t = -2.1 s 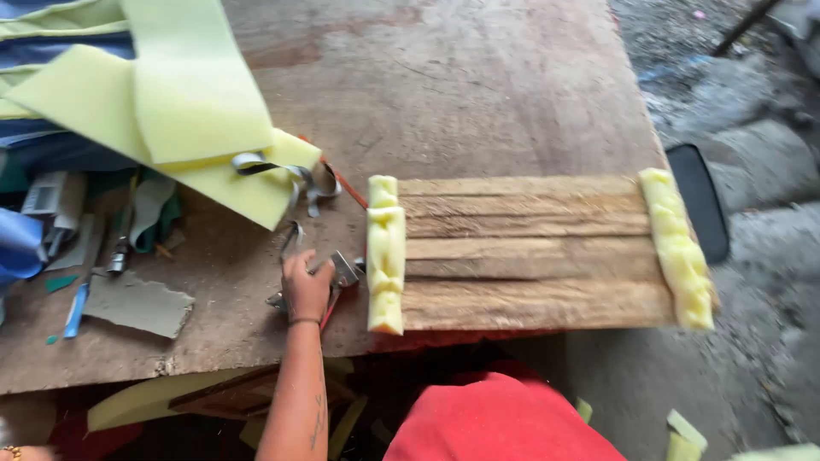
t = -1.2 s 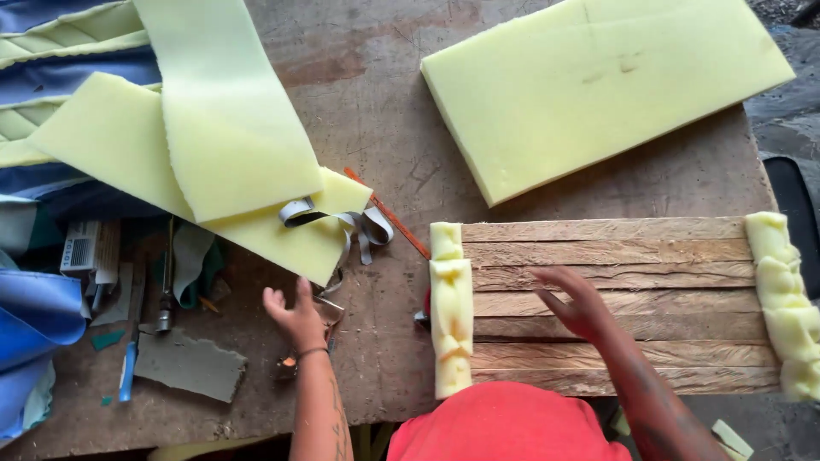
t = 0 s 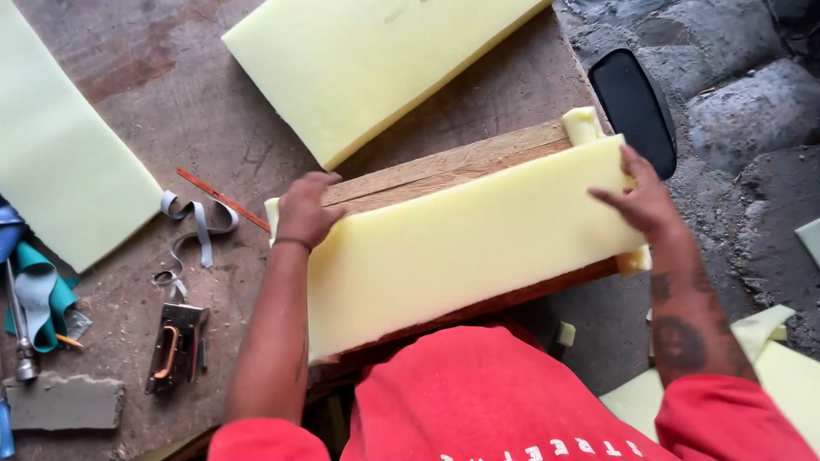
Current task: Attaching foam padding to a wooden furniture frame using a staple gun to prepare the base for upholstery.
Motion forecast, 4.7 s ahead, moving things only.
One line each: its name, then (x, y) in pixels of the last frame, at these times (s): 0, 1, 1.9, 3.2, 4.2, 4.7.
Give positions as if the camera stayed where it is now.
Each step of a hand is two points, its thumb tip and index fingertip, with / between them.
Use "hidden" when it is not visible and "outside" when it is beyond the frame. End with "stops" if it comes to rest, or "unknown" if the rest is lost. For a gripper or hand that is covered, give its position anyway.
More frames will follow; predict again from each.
thin yellow foam sheet: (468, 250) (456, 221) (451, 218) (466, 219) (462, 223) (452, 221)
left hand: (344, 207)/(339, 177) (338, 273)/(295, 259) (322, 228)/(308, 250) (326, 218)/(315, 218) (321, 289)/(312, 276) (227, 340)/(174, 327)
right hand: (590, 191)/(623, 147) (576, 191)/(619, 153) (587, 148)/(601, 158) (461, 197)/(475, 167) (307, 230)/(313, 198) (316, 300)/(300, 220)

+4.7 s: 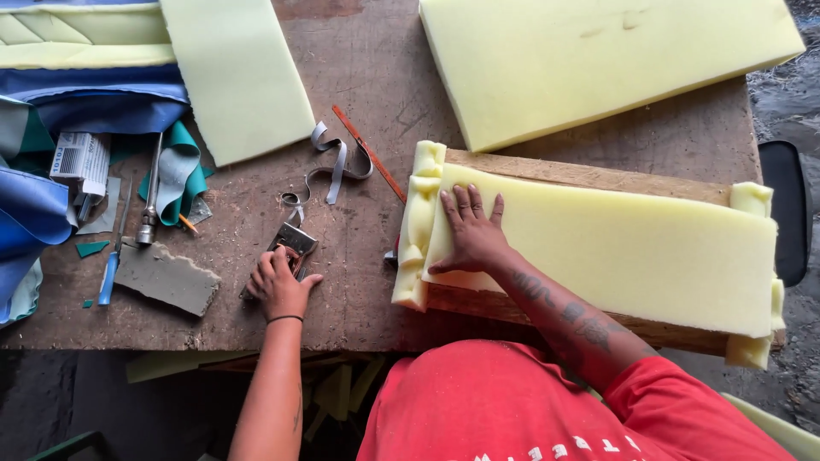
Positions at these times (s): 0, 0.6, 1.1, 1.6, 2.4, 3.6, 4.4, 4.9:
metal staple gun: (284, 256) (395, 278) (419, 282) (419, 280) (438, 177) (443, 168) (558, 194) (643, 253)
thin yellow foam sheet: (600, 250) (605, 250) (609, 251) (611, 252) (611, 250) (615, 250) (582, 248) (615, 245)
left hand: (319, 279)/(282, 249) (410, 295)/(400, 282) (426, 293)/(408, 296) (416, 300)/(409, 296) (437, 197)/(421, 196) (442, 189)/(429, 191) (552, 224)/(527, 224) (645, 279)/(619, 273)
right hand: (432, 274)/(445, 194) (444, 278)/(439, 198) (453, 281)/(439, 198) (448, 256)/(444, 191) (449, 244)/(459, 176) (450, 245)/(476, 166) (686, 247)/(736, 234) (703, 276)/(742, 241)

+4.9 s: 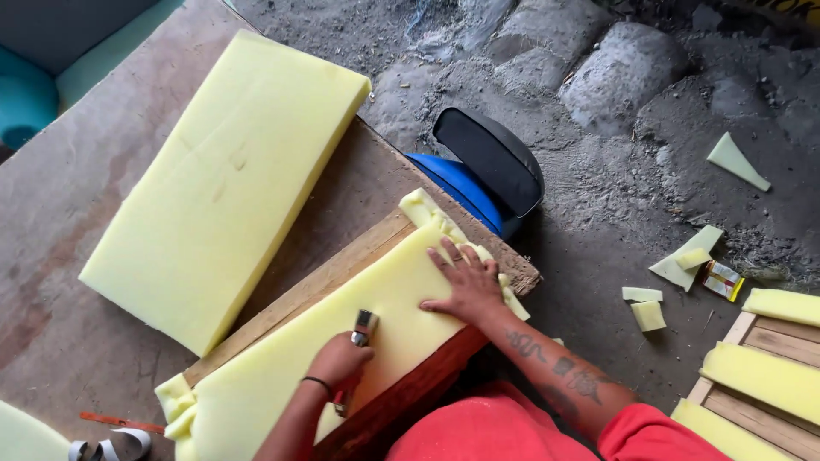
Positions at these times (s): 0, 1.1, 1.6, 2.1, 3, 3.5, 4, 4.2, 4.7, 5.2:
metal staple gun: (359, 339) (415, 258) (467, 304) (466, 303) (451, 293) (458, 277) (337, 458) outside outside (387, 407)
thin yellow foam sheet: (336, 352) (359, 345) (347, 336) (346, 340) (340, 337) (339, 346) (348, 349) stops
left hand: (376, 358)/(365, 361) (429, 282)/(422, 274) (485, 314)/(466, 319) (474, 323)/(470, 322) (463, 315)/(448, 319) (467, 299)/(458, 298) outside outside outside (398, 428)/(396, 429)
right hand: (421, 307)/(428, 251) (464, 316)/(457, 249) (494, 286)/(469, 236) (487, 235)/(459, 236) (478, 261)/(486, 221) (496, 241)/(497, 218) (345, 340)/(325, 309) (328, 356)/(315, 322) (360, 413)/(324, 390) (352, 400)/(329, 394)

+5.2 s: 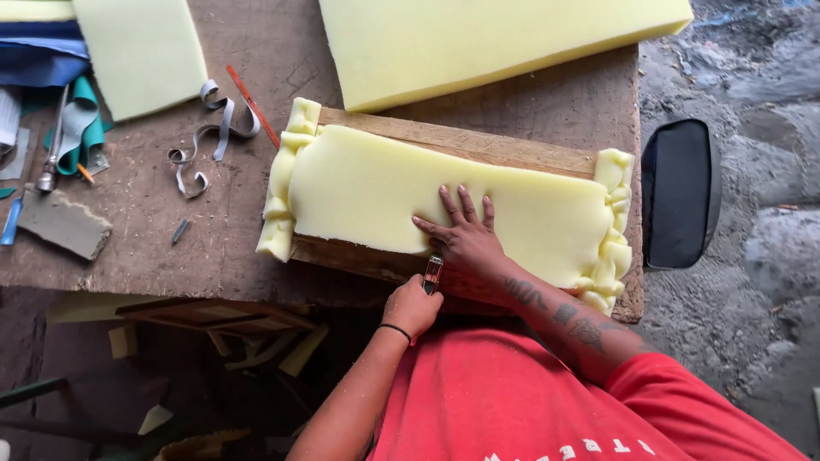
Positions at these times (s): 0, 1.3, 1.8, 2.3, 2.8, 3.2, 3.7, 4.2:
metal staple gun: (432, 275) (427, 177) (449, 157) (307, 175) (226, 194) (225, 211) stops
wooden slat frame with padded ends: (459, 143) (459, 143) (459, 143) (459, 143) (459, 143) (459, 143) (469, 134) (476, 145)
thin yellow foam sheet: (448, 205) (452, 211) (454, 217) (459, 197) (450, 197) (450, 197) (450, 197) (470, 209)
left hand: (436, 294)/(428, 294) (441, 183)/(428, 190) (447, 179)/(431, 185) (332, 178)/(326, 196) (234, 191)/(211, 180) (388, 148)/(389, 123) (315, 172)/(280, 160) (319, 206)/(285, 201)
right hand: (430, 243)/(417, 222) (450, 187)/(456, 183) (448, 188)/(460, 181) (466, 158)/(471, 144) (452, 141)/(455, 140) (493, 147)/(501, 139) (606, 233)/(625, 242) (634, 227)/(648, 234)

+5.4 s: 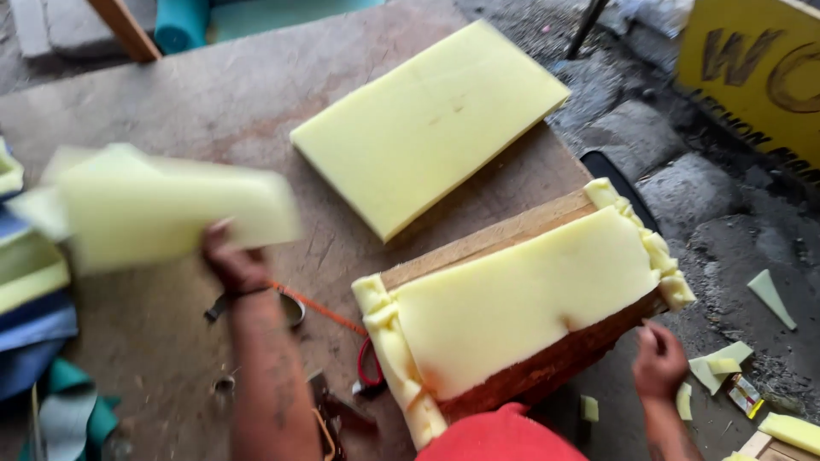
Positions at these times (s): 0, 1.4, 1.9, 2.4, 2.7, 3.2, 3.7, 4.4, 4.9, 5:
long pale yellow foam sheet: (173, 207) (569, 306) (558, 293) (567, 293) stops
orange hacksaw blade: (320, 310) (320, 310) (289, 299) (279, 288) (285, 279) (313, 297) (318, 280) (500, 243) (624, 340) (578, 360)
left hand: (230, 223)/(224, 229) (422, 364)/(409, 356) (329, 299)/(307, 316) (311, 312)/(299, 308) (283, 310)/(299, 315) (324, 313)/(300, 313) (329, 319)/(327, 317) (545, 297)/(528, 289) (513, 332)/(522, 332) (507, 341)/(522, 343)
right hand: (649, 332)/(647, 323) (620, 289)/(628, 238) (587, 231)/(589, 201) (582, 297)/(582, 279) (598, 294)/(599, 275) (643, 278)/(641, 265) (592, 273)/(589, 260) (541, 313)/(530, 287) (566, 279)/(531, 325) (567, 317)/(541, 341)

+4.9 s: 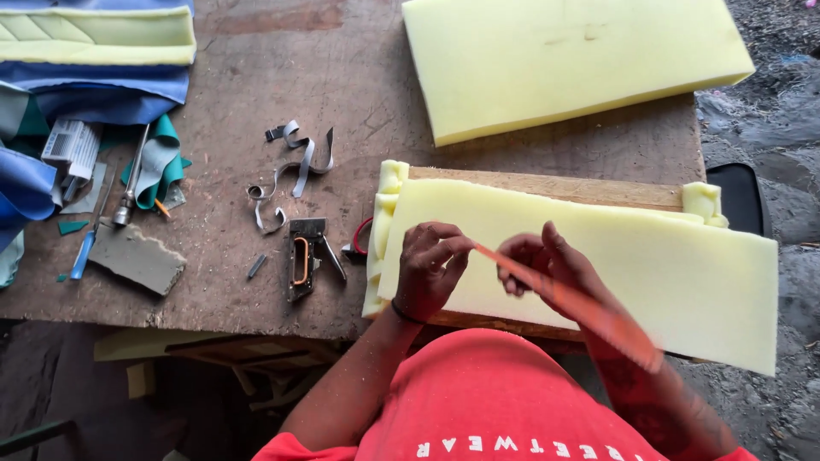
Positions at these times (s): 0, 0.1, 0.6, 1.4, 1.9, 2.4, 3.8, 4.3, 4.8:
long pale yellow foam sheet: (583, 269) (583, 269) (583, 269) (580, 273) (573, 276) (564, 273) (572, 270) (572, 270) (556, 266)
orange hacksaw blade: (564, 301) (512, 301) (479, 245) (452, 247) (526, 257) (618, 272) (580, 221) (233, 236) (205, 222)
left hand: (468, 245)/(473, 246) (460, 252)/(469, 257) (440, 247)/(450, 242) (420, 274)/(424, 222) (425, 273)/(425, 219) (426, 273)/(420, 218) (441, 255)/(415, 230) (232, 215)/(249, 225) (449, 230)/(462, 216)
right hand: (548, 222)/(495, 255) (528, 259)/(496, 273) (515, 277)/(501, 260) (448, 252)/(436, 250) (557, 270)/(543, 267) (651, 285)/(637, 281) (594, 248)/(591, 234) (492, 280)/(500, 287) (507, 294)/(492, 300)

